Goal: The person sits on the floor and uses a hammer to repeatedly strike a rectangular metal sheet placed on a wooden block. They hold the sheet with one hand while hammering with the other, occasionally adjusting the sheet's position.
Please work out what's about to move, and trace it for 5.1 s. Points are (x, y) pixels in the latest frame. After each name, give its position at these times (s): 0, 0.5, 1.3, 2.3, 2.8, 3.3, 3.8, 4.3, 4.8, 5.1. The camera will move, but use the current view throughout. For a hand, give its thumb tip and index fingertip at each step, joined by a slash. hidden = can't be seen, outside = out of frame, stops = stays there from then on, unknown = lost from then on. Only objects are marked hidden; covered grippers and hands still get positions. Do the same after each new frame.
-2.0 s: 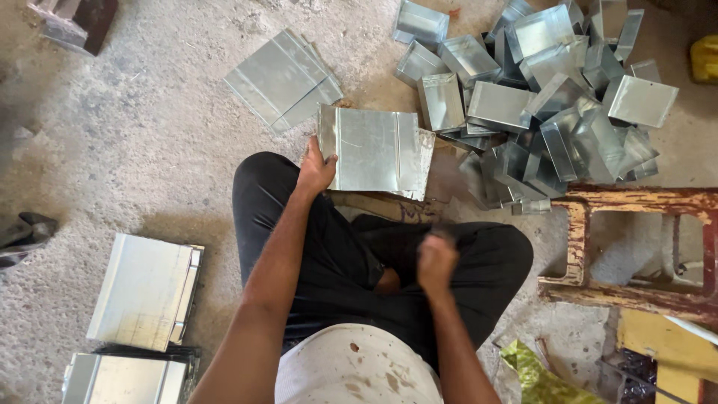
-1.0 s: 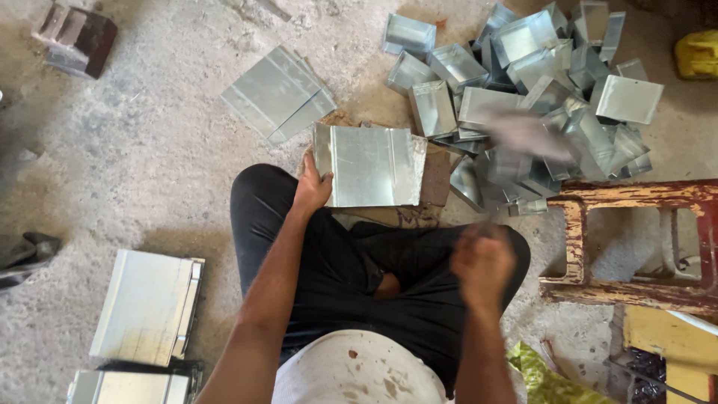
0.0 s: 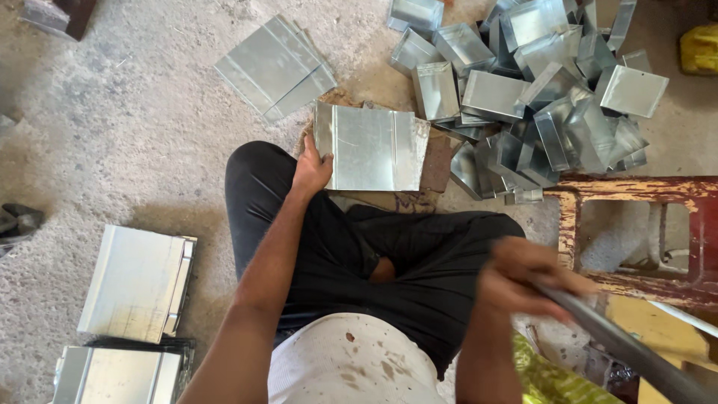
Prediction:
hammer: (630, 349) (672, 260) (664, 318) (447, 184) (666, 303) (467, 161) (493, 197) (658, 308) (556, 136) (622, 307)
right hand: (556, 316)/(538, 277) (629, 257)/(600, 238) (618, 321)/(593, 276) (424, 223)/(423, 232) (612, 307)/(594, 265) (454, 222)/(444, 230) (448, 228)/(440, 228) (600, 299)/(568, 257) (518, 214)/(492, 224) (507, 251)/(491, 231)

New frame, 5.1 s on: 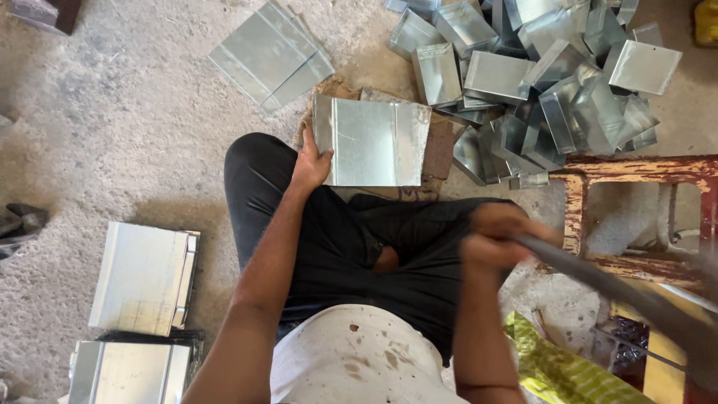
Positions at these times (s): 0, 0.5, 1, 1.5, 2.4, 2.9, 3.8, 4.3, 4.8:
hammer: (628, 297) (679, 251) (452, 119) (445, 159) (432, 141) (648, 204) (415, 153) (649, 276) (598, 109)
right hand: (510, 241)/(494, 220) (626, 259)/(583, 233) (454, 193)/(445, 211) (435, 204)/(429, 209) (438, 192)/(430, 207) (549, 213)/(519, 188) (426, 180)/(420, 196) (561, 229)/(535, 199) (542, 187)/(513, 188)

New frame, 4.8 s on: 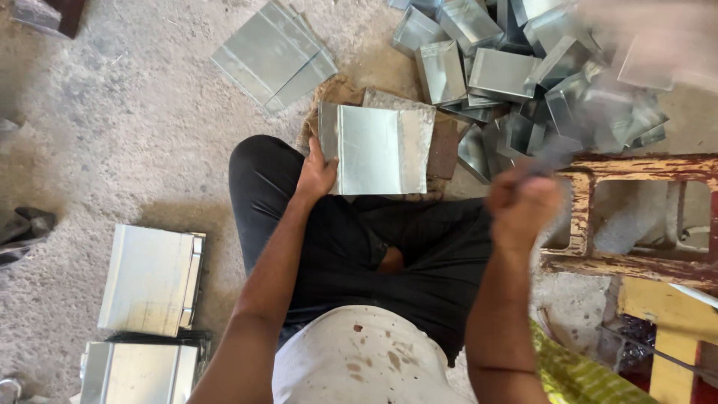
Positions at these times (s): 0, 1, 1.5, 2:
hammer: (600, 109) (511, 145) (552, 112) (457, 143)
right hand: (544, 188)/(515, 188) (463, 177)/(457, 177) (495, 167)/(473, 169) (447, 185)/(439, 199)

